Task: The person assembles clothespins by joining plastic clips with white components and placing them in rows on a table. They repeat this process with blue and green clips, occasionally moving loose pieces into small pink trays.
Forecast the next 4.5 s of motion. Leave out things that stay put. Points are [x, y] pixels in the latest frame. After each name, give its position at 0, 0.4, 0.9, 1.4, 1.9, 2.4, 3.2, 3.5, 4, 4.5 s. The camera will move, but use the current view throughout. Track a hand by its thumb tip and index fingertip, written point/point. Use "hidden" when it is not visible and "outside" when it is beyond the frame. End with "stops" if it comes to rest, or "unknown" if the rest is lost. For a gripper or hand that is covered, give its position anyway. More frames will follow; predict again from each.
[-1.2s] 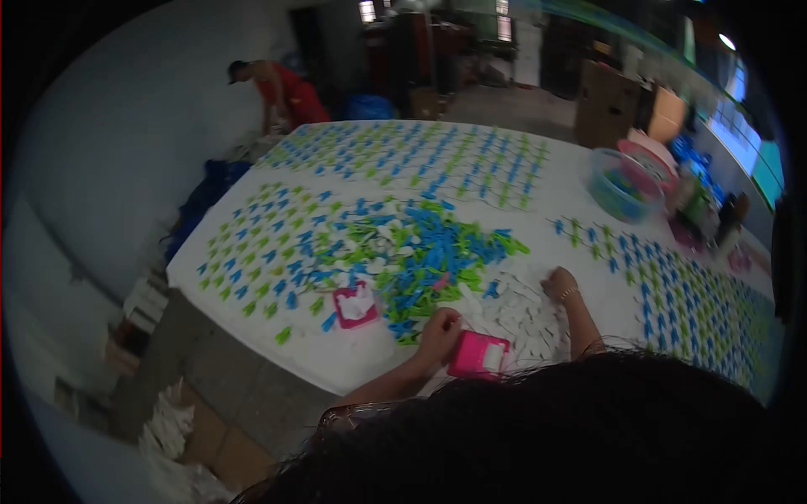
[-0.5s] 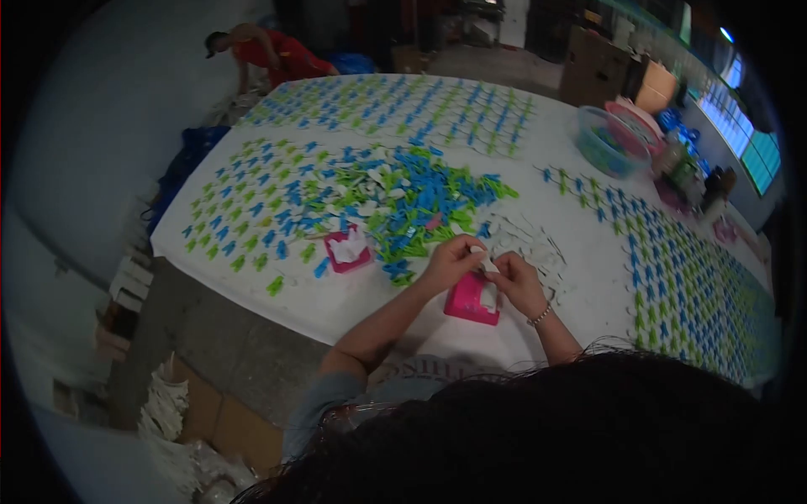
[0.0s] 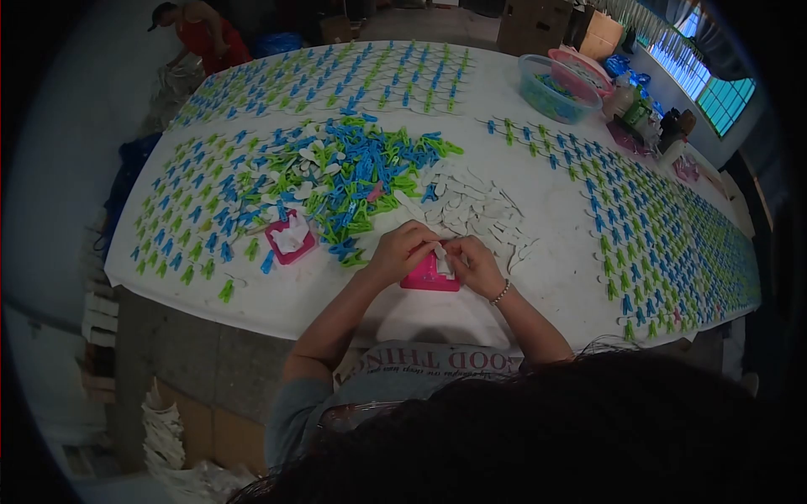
white plastic strip: [439, 249] [446, 258] [461, 254] [439, 248] [447, 259] [466, 256] hidden hidden [415, 263] [423, 256]
green plastic clip: hidden hidden hidden hidden hidden hidden hidden [431, 232] [433, 281] [441, 258]
left hand: [432, 246]/[435, 239] [432, 260]/[429, 255] [447, 261]/[443, 257] [433, 257]/[430, 240] [431, 263]/[433, 251] [452, 263]/[454, 251] [365, 287]/[353, 270] [385, 276]/[377, 255] [415, 285]/[407, 257] [427, 269]/[419, 242]
right hand: [451, 258]/[449, 248] [466, 265]/[461, 257] [470, 255]/[467, 240] [446, 262]/[446, 242] [465, 267]/[462, 252] [485, 259]/[478, 241] [420, 190]/[422, 182] [443, 242]/[449, 241] [446, 292]/[458, 281] [456, 270]/[464, 264]

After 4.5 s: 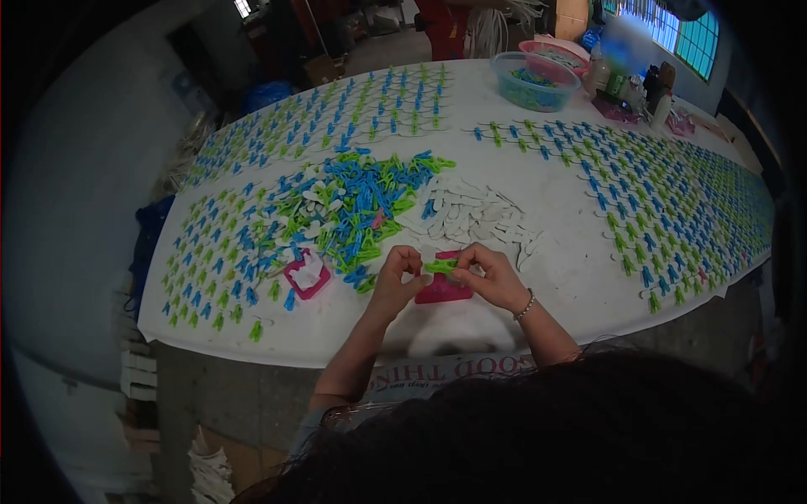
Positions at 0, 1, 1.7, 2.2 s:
white plastic strip: [422, 268] [465, 249] hidden hidden
green plastic clip: [440, 267] [482, 243] [572, 175] [574, 169]
left hand: [430, 280]/[418, 256] [469, 326]/[469, 310] [475, 321]/[479, 311] [474, 298]/[478, 287]
right hand: [455, 275]/[463, 268] [497, 244]/[495, 245] [578, 174]/[570, 179] [581, 170]/[572, 177]

